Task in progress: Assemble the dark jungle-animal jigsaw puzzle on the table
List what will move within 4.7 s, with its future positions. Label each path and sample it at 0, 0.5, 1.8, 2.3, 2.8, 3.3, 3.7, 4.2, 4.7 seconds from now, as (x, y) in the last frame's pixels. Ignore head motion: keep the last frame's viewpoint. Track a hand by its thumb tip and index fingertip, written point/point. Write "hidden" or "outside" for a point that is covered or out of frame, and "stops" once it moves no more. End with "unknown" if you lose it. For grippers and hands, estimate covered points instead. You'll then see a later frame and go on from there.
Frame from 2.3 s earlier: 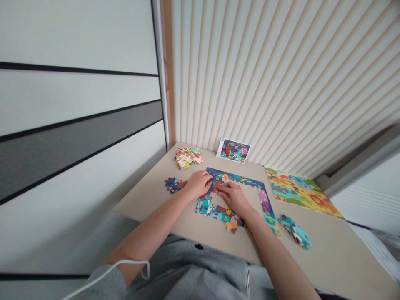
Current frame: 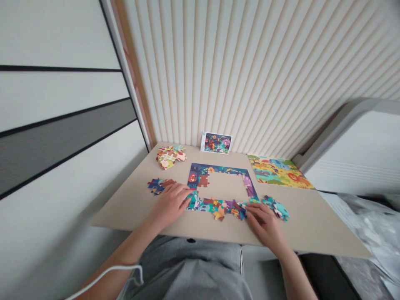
blue and orange jigsaw piece: (237, 212) (237, 212) (237, 212) (236, 210) (236, 209) (207, 192) (212, 178) (212, 177) (211, 181)
left hand: (189, 198)/(195, 193) (181, 202)/(187, 198) stops
right hand: (250, 214)/(245, 209) (243, 218)/(241, 207) (244, 199)/(240, 197) (241, 211)/(237, 200) (240, 216)/(238, 201) (210, 197)/(205, 187) (216, 182)/(212, 176) (215, 179)/(210, 174) (215, 185)/(209, 181)

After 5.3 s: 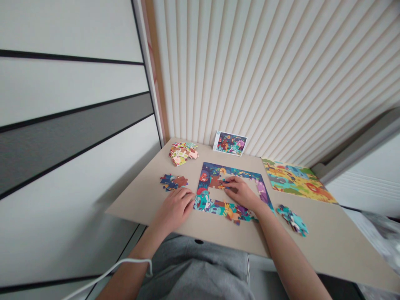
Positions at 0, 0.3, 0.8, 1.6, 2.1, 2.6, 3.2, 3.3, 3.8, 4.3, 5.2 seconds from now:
brown jigsaw piece: (181, 181) (181, 181) (181, 181) (181, 181) (183, 183) (195, 188) (213, 194) stops
teal and white jigsaw piece: (203, 201) (203, 201) (203, 201) (203, 201) (203, 201) (203, 201) hidden hidden hidden (204, 200) (193, 199)
left hand: (193, 201)/(197, 199) (193, 201)/(197, 199) (193, 201)/(197, 199) (192, 200)/(197, 196) (183, 189)/(181, 180) (188, 195)/(191, 185) (209, 198)/(213, 191) (208, 197)/(212, 190) (206, 204)/(215, 201) (198, 208)/(206, 203) (187, 204)/(192, 193)
right hand: (226, 189)/(221, 185) (231, 185)/(224, 181) (238, 183)/(232, 182) (264, 214)/(260, 209) (264, 216)/(259, 211) (264, 216)/(259, 211) (264, 216)/(259, 210) (264, 216)/(259, 210) (265, 215)/(260, 210) (264, 215)/(260, 210) (221, 210)/(214, 198)

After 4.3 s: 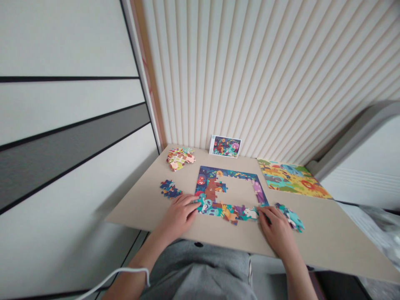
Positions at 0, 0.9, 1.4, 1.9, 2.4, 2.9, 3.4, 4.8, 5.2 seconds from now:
teal and white jigsaw piece: (202, 203) (190, 202) (191, 203) (191, 203) (191, 203) (190, 204) hidden hidden hidden
left hand: (196, 210)/(203, 206) (185, 207)/(189, 196) (184, 208)/(189, 198) (185, 209)/(190, 200) (185, 209)/(190, 200) (184, 209)/(190, 200) (207, 207)/(213, 199) (203, 209)/(212, 203) (207, 206)/(215, 196)
right hand: (261, 214)/(256, 210) (218, 211)/(211, 200) (209, 211)/(206, 198) (208, 210)/(204, 199) (208, 210)/(205, 199) (209, 209)/(206, 200) (255, 215)/(252, 210) (261, 219)/(258, 216) (261, 219)/(258, 217)

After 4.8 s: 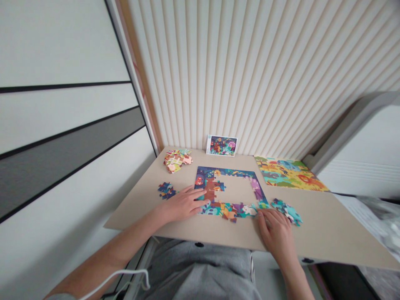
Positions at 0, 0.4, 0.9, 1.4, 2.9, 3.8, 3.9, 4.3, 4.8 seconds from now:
orange and yellow jigsaw piece: (229, 212) (229, 212) (229, 212) (229, 212) (223, 198) (221, 193) stops
left hand: (201, 209)/(210, 202) (206, 206)/(213, 195) (210, 202)/(216, 192) (188, 211)/(191, 195) (187, 204)/(191, 193) stops
right hand: (260, 216)/(257, 212) (259, 216)/(257, 213) (259, 216)/(257, 213) (258, 216)/(256, 214) (229, 203)/(228, 197) (226, 192)/(229, 197) (224, 193)/(228, 198) (225, 195)/(227, 199) (225, 196)/(222, 197)

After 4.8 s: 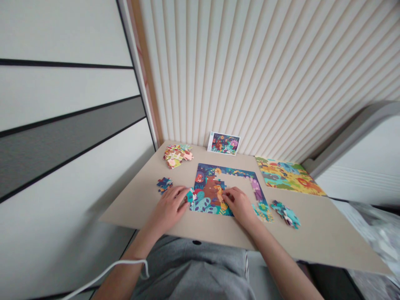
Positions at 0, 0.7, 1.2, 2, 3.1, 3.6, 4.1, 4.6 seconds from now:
teal and white jigsaw piece: (191, 196) (191, 196) (191, 197) (235, 203) (230, 196) stops
left hand: (187, 202)/(192, 190) (187, 202)/(192, 190) (187, 202)/(192, 190) (212, 223)/(221, 210) (215, 226)/(220, 220) stops
right hand: (225, 196)/(223, 196) (222, 196)/(221, 199) (218, 202)/(214, 196) (240, 205)/(239, 198) (234, 197)/(233, 192) (233, 205)/(225, 198) (294, 218)/(295, 212) (300, 220)/(300, 218)

